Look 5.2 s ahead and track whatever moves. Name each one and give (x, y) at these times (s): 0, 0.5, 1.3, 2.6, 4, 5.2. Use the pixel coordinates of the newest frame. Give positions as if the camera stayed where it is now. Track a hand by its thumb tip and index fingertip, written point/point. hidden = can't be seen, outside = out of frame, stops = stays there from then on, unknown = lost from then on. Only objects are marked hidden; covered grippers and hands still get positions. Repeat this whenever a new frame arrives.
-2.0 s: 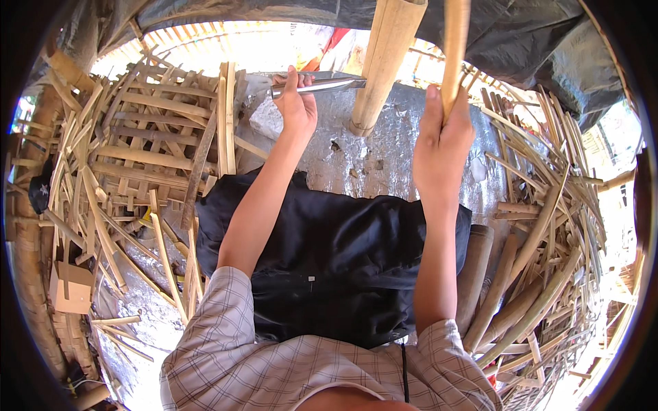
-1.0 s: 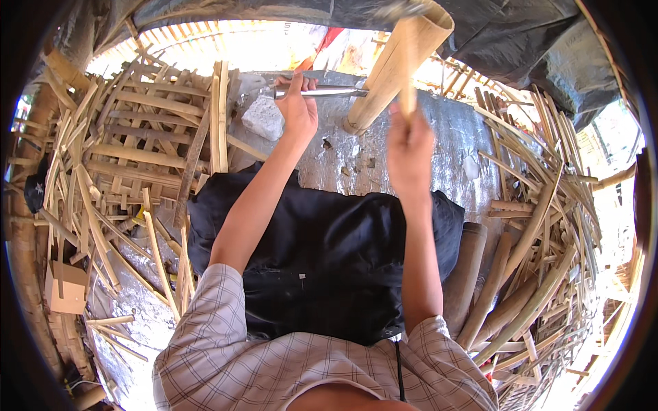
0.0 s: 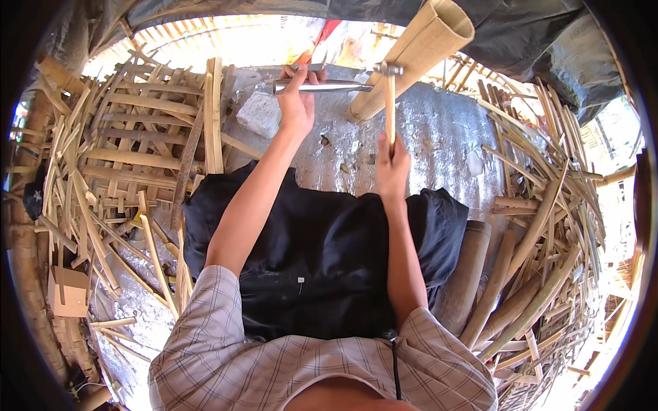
wooden-handled hammer: (390, 111) (441, 152) (439, 148) (373, 121) (432, 103) (363, 150)
metal-handled splitting knife: (325, 86) (310, 96) (338, 107) (306, 104) (315, 120) (320, 106)
thick split bamboo tube: (408, 62) (400, 87) (443, 116) (377, 76) (415, 125) (399, 76)
left hand: (300, 65)/(295, 78) (272, 58)/(275, 74) (302, 67)/(298, 87) (264, 89)/(266, 106) (282, 91)/(281, 110) (279, 90)/(280, 102)
right hand: (384, 132)/(383, 147) (401, 141)/(403, 159) (404, 135)/(435, 124) (377, 147)/(386, 152) (395, 141)/(404, 151) (367, 172)/(377, 180)

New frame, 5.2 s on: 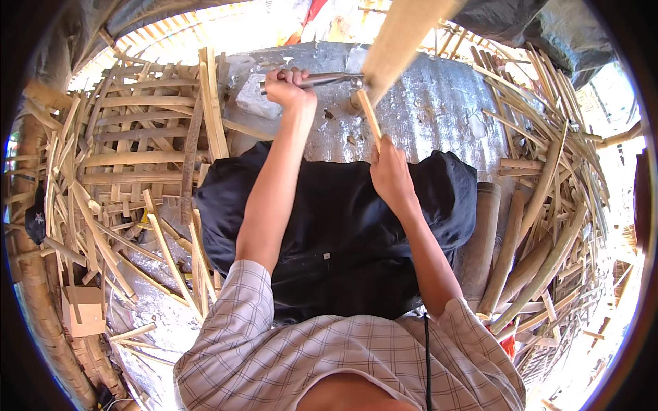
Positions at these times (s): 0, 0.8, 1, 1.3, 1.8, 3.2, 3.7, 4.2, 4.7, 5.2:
wooden-handled hammer: (370, 117) (403, 57) (388, 89) (411, 43) (402, 55) (383, 104) (375, 106) (394, 112) (388, 106) (397, 107)
metal-handled splitting knife: (319, 79) (312, 78) (327, 74) (321, 77) (318, 79) (328, 84) (332, 86) (344, 86) (340, 87) (338, 91)
thick split bamboo tube: (396, 43) (371, 48) (396, 46) (386, 49) (375, 48) (397, 37) (412, 41) (446, 59) (441, 55) (441, 60)
left hand: (275, 68)/(278, 80) (273, 71)/(276, 81) (283, 65)/(288, 76) (284, 66)/(288, 79) (282, 71)/(285, 82) (298, 72)/(295, 84) (303, 76)/(300, 89) (319, 69)/(311, 83) (314, 73)/(307, 86) (315, 75)/(308, 88)
right hand: (377, 138)/(387, 145) (394, 89)/(403, 102) (384, 106)/(391, 111) (396, 67)/(404, 79) (394, 80)/(401, 86) (386, 125)/(395, 131) (387, 127)/(395, 131) (399, 127)/(402, 139) (393, 122)/(397, 129) (392, 120)/(392, 130)

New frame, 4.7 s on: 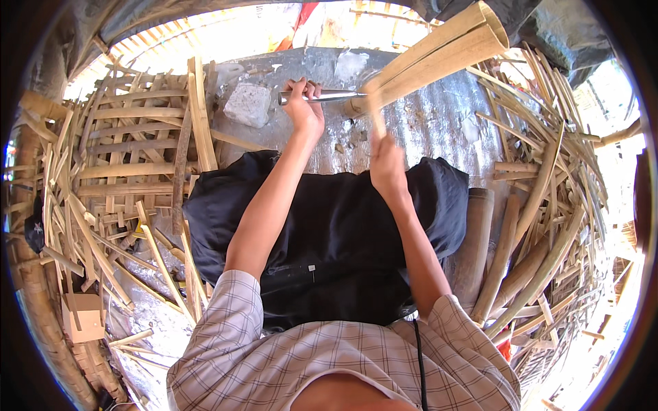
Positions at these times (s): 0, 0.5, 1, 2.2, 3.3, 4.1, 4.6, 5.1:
wooden-handled hammer: (376, 115) (386, 115) (435, 117) (327, 130) (331, 74) (355, 139) (355, 132) (358, 133)
metal-handled splitting knife: (329, 96) (327, 99) (333, 104) (289, 110) (299, 111) (307, 110) (311, 111) (308, 95)
thick split bamboo tube: (432, 60) (432, 65) (444, 142) (342, 63) (366, 65) (364, 68) (405, 68) (418, 117)
left hand: (302, 82)/(295, 95) (303, 84)/(296, 97) (316, 80)/(309, 94) (256, 106)/(257, 115) (266, 100)/(267, 110) (275, 102)/(275, 112) (286, 96)/(284, 108) (290, 66)/(284, 80)
right hand: (381, 131)/(385, 138) (381, 129)/(381, 139) (397, 133)/(392, 146) (339, 144)/(348, 158) (341, 105)/(352, 122) (359, 155)/(367, 160) (363, 145)/(370, 154) (360, 155)/(364, 173)

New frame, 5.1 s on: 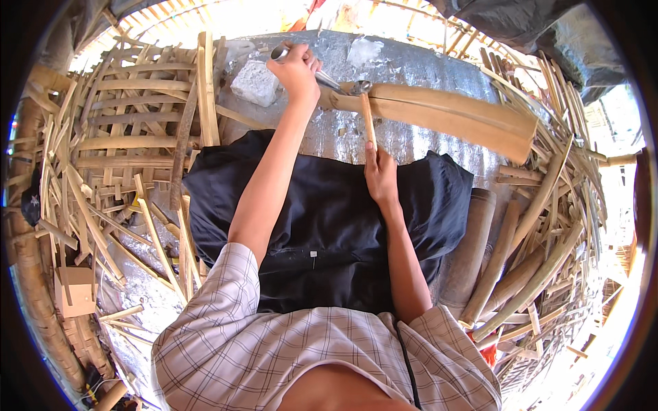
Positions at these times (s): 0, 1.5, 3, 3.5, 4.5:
wooden-handled hammer: (368, 120) (384, 135) (372, 106) (364, 105) (383, 94)
metal-handled splitting knife: (321, 76) (329, 75) (341, 112) (345, 118) (338, 124)
thick split bamboo tube: (432, 111) (402, 135) (360, 34) (369, 39) (351, 55)
left hand: (306, 45)/(298, 59) (311, 61)/(338, 72) (349, 127)/(341, 130) (353, 131)/(345, 139) (346, 140)/(341, 144)
right hand: (368, 143)/(370, 162) (374, 143)/(377, 156) (373, 132)/(381, 142) (368, 120)/(376, 128) (370, 124)/(376, 134)

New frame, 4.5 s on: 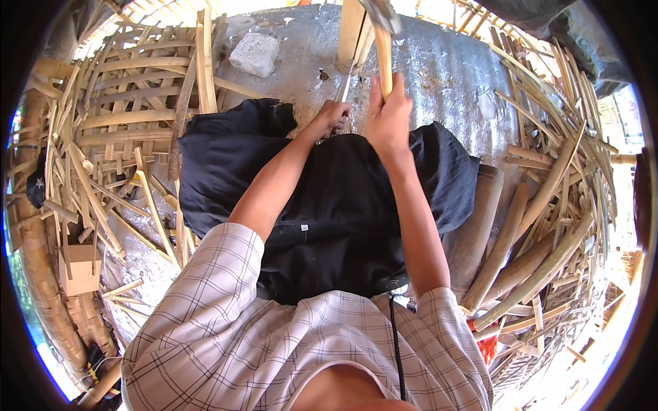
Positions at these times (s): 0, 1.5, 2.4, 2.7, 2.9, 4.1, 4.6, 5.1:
wooden-handled hammer: (385, 60) (375, 73) (392, 20) (387, 53) (389, 55) (386, 29) (392, 53) (386, 30)
metal-handled splitting knife: (342, 95) (354, 88) (335, 78) stops
thick split bamboo tube: (356, 26) (381, 6) (337, 7) (338, 7) (342, 11) (340, 3) (347, 0) (319, 2)
left hand: (350, 111)/(345, 115) (360, 105)/(353, 109) (348, 91)/(343, 95) stops
right hand: (370, 89)/(377, 100) (382, 87)/(392, 96) (384, 51)/(384, 63) (390, 68)/(396, 78) (377, 68)/(383, 74) (373, 55)/(378, 63) (378, 63)/(383, 73) (384, 53)/(388, 67)

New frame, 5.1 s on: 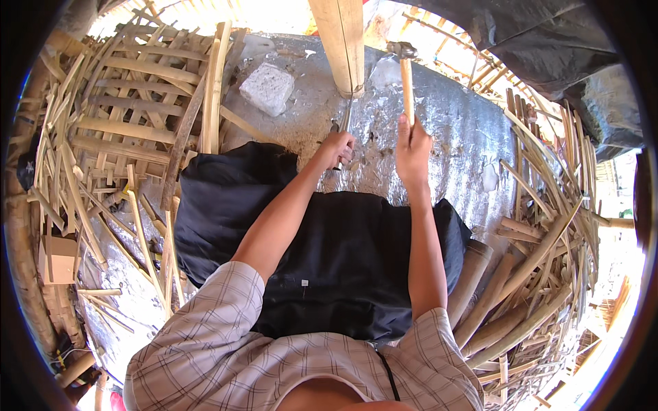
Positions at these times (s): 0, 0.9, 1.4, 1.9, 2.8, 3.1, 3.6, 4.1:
wooden-handled hammer: (407, 92) (393, 110) (385, 125) (385, 131) (387, 119) (384, 114) (391, 98) (378, 112)
metal-handled splitting knife: (343, 125) (329, 145) (313, 148) (297, 126) (303, 115) (304, 109) (304, 128) (305, 133)
thick split bamboo tube: (340, 39) (414, 102) (406, 127) (414, 161) (409, 152) (411, 147) (415, 161) (413, 157)
left hand: (353, 144)/(347, 144) (323, 163)/(316, 165) (300, 166)/(294, 160) (276, 130)/(274, 125) (284, 118)/(292, 104) (281, 110)/(281, 104) (277, 126)/(277, 121) (298, 123)/(285, 122)
right hand: (400, 118)/(400, 132) (398, 134)/(401, 146) (384, 138)/(390, 148) (386, 142)/(394, 153) (390, 132)/(406, 144) (389, 128)/(404, 137) (397, 119)/(411, 126) (386, 125)/(397, 127)

